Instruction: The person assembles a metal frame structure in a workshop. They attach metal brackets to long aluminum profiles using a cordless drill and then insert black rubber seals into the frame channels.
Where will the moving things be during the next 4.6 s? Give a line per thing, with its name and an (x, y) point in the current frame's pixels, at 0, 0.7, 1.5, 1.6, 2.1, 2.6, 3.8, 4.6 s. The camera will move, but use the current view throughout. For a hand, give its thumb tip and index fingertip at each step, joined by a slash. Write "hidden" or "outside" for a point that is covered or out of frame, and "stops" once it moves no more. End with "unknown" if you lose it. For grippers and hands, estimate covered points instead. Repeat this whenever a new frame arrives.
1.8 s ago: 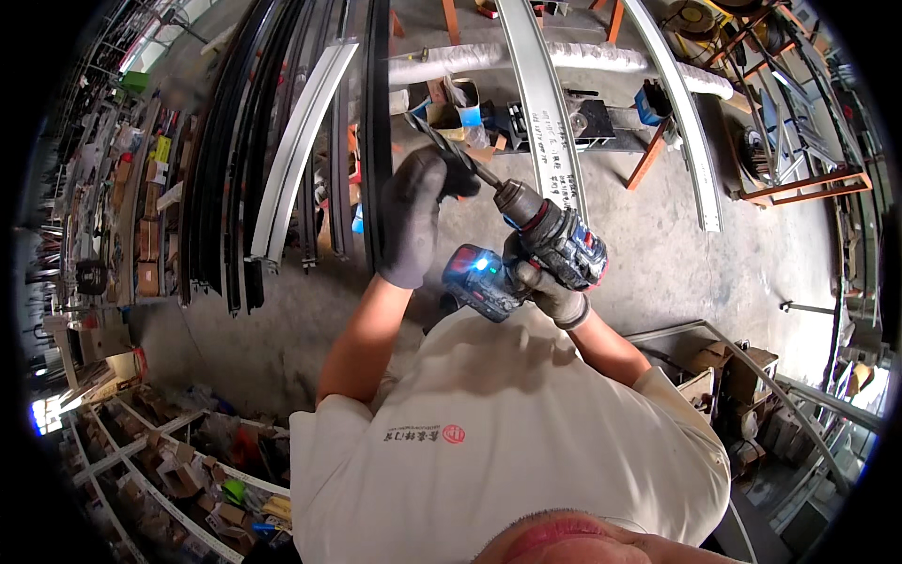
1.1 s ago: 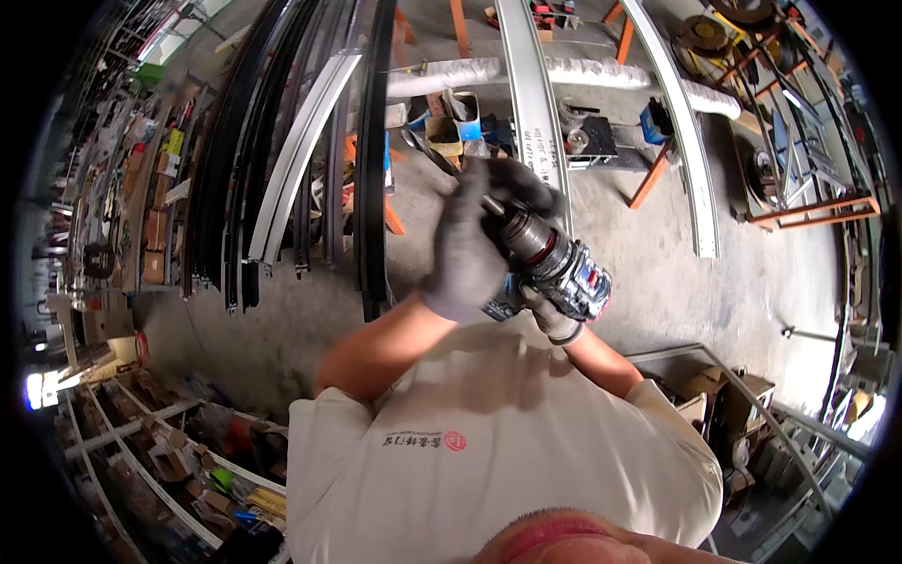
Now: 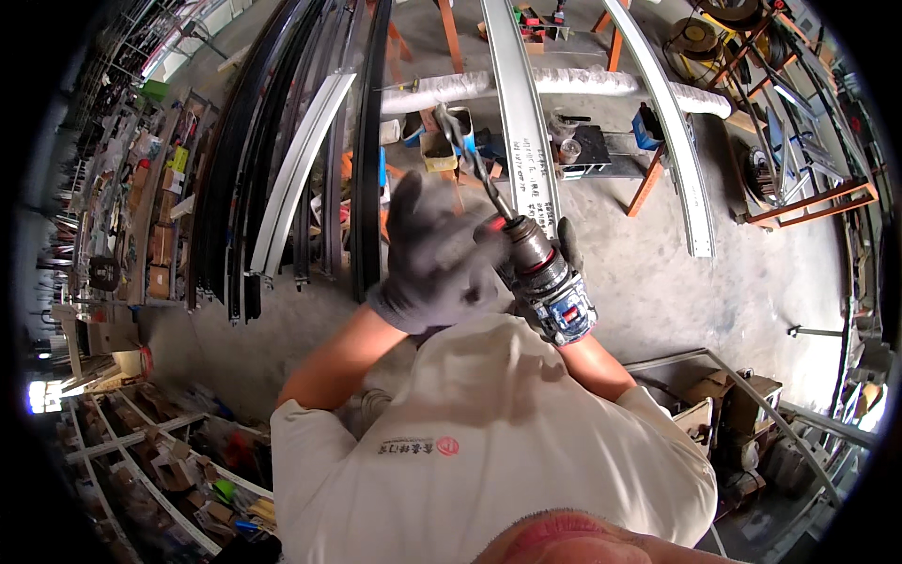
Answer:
cordless drill: (547, 285) (491, 269) (543, 221) (545, 245) (526, 235) (508, 265) (486, 223) (522, 278)
left hand: (498, 255)/(488, 205) (437, 268)/(433, 264) (347, 254)/(332, 97) (475, 333)/(521, 191) (523, 341)/(482, 245) (446, 313)/(479, 177) (427, 202)/(433, 187) (524, 188)/(538, 183)
right hand: (555, 218)/(527, 238) (492, 273)/(470, 248) (531, 202)/(514, 172) (532, 215)/(508, 175) (493, 243)/(502, 208) (542, 208)/(449, 169) (475, 222)/(480, 198) (465, 240)/(473, 201)

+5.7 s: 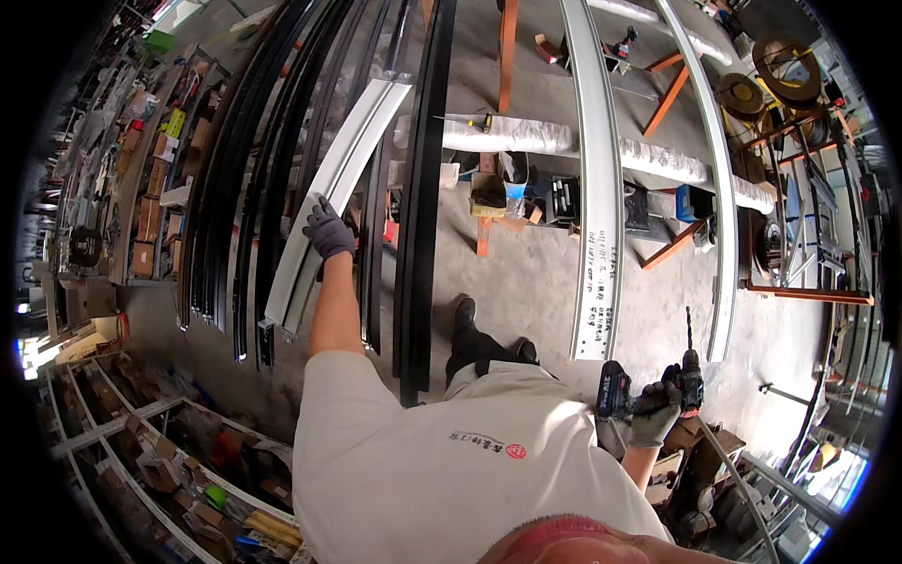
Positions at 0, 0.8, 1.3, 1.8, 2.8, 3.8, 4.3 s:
cordless drill: (660, 391) (654, 384) (655, 384) (671, 417) (653, 477) (712, 420) (760, 337)
short white aluminum profile with brackets: (328, 195) (319, 190) (347, 159) (664, 294) (681, 372) (649, 384) (656, 320)
left hand: (342, 226)/(320, 198) (305, 208)/(303, 204) (305, 202)/(295, 180) (580, 298)/(565, 275) (611, 352)/(641, 338) (610, 399)/(631, 376) (602, 377)/(610, 356)
right hand: (672, 382)/(671, 380) (667, 371)/(663, 375) (662, 374)/(662, 378) (672, 412)/(678, 399) (652, 471)/(652, 473) (697, 421)/(705, 416) (747, 348)/(765, 327)

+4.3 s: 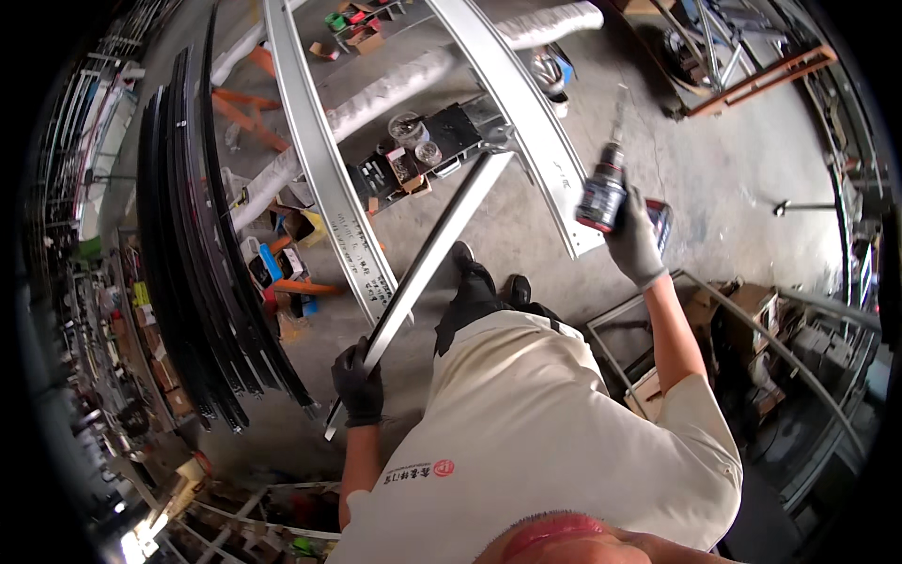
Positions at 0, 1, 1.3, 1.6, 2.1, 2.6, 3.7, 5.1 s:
cordless drill: (610, 200) (374, 95) stops
short white aluminum profile with brackets: (420, 271) (383, 264) (378, 270) (397, 256) (436, 257) (462, 305) (489, 333) (487, 332)
long white aluminum profile: (486, 54) (486, 54) (486, 54) (486, 54) (490, 53) (559, 112) (586, 175) (589, 173)
left hand: (376, 359)/(363, 339) (359, 352)/(342, 326) (359, 347)/(340, 317) (365, 348)/(346, 320) (396, 338)/(385, 316) (400, 380)/(398, 351) (388, 375)/(408, 343) (384, 368)/(403, 338)
right hand: (608, 222)/(620, 177) (387, 94)/(364, 81) (388, 96)/(365, 82) (421, 107)/(404, 79) (564, 251)/(588, 200) (606, 228)/(595, 200) (606, 228)/(586, 210) (605, 228)/(587, 206)

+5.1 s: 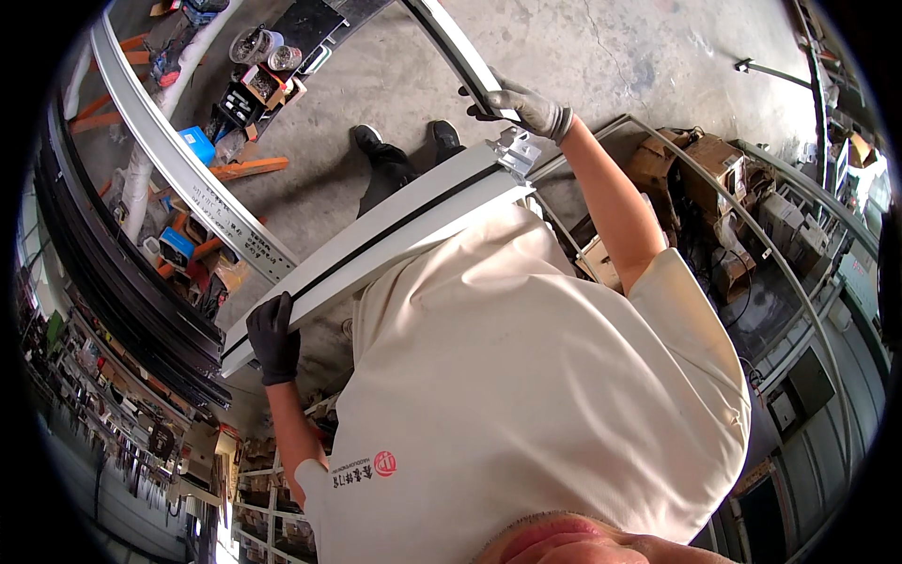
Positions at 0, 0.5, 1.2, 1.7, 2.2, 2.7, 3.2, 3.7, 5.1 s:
cordless drill: (178, 42) (178, 42) (178, 42) (178, 42) (178, 42) (178, 42) (178, 42) (178, 42) (267, 282)
short white aluminum profile with brackets: (378, 247) (373, 252) (308, 292) (270, 333) (266, 250) (265, 84) (264, 85) (272, 80) (194, 230)
long white aluminum profile: (443, 31) (449, 23) outside outside outside outside outside hidden hidden
left hand: (286, 325)/(286, 292) (295, 327)/(295, 297) (298, 322)/(291, 296) (281, 352)/(267, 331) (237, 322)/(224, 304) (233, 135)/(225, 114) (264, 95)/(249, 73) (267, 116)/(251, 96) (265, 245)/(277, 228)
right hand: (488, 97)/(466, 68) (488, 101)/(472, 86) (511, 84)/(487, 75) (504, 84)/(485, 77) (471, 111)/(484, 59) (471, 107)/(487, 44) (490, 106)/(501, 42) (354, 11)/outside (295, 289)/(278, 270)

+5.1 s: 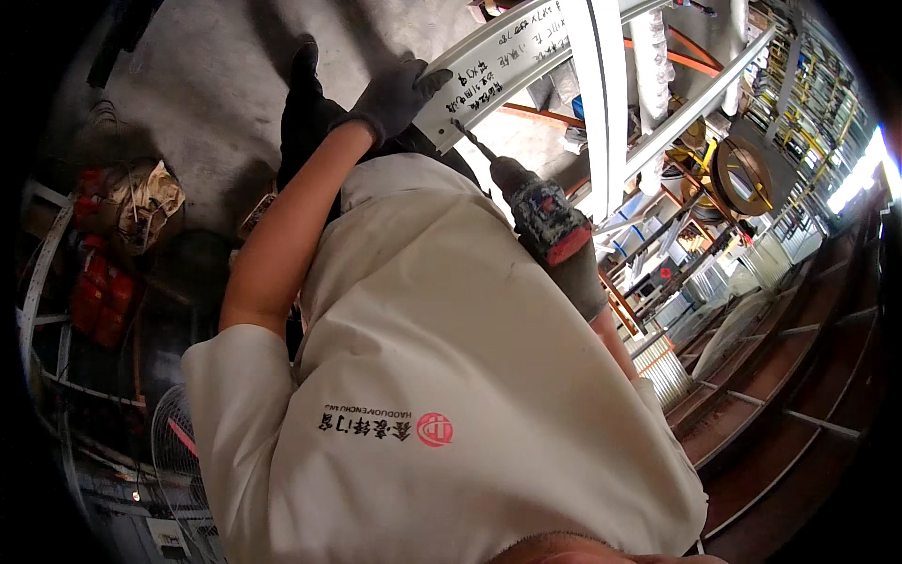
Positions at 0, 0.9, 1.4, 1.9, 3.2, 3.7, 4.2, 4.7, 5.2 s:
left hand: (450, 74)/(432, 64) (451, 79)/(429, 63) (448, 80)/(429, 57) (449, 81)/(431, 57) (435, 95)/(419, 51) (434, 98)/(417, 83) (439, 97)/(422, 82) (436, 98)/(419, 83) (434, 97)/(423, 66)
right hand: (514, 232)/(512, 188) (514, 216)/(517, 185) (526, 228)/(534, 207) (497, 207)/(503, 186) (530, 248)/(541, 232) (522, 240)/(536, 222) stops

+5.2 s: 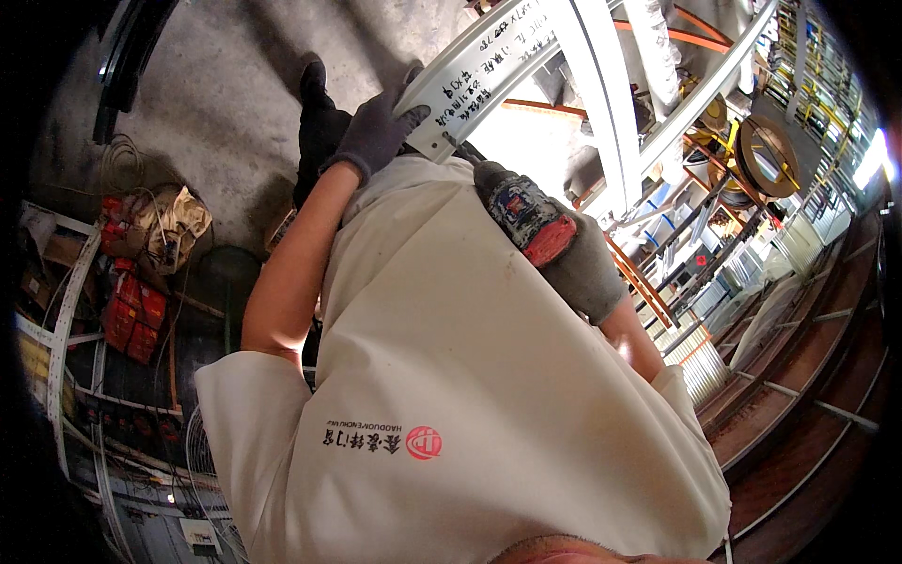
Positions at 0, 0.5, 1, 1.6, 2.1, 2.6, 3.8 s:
cordless drill: (526, 213) (555, 217) outside hidden hidden hidden hidden
left hand: (427, 111)/(413, 80) (394, 120)/(381, 104) (230, 213)/(232, 201) (137, 192)/(145, 186) (145, 157)/(152, 159) (170, 171)/(168, 166) (476, 229)/(469, 216)
right hand: (522, 247)/(531, 226) (534, 246)/(538, 200) outside unknown

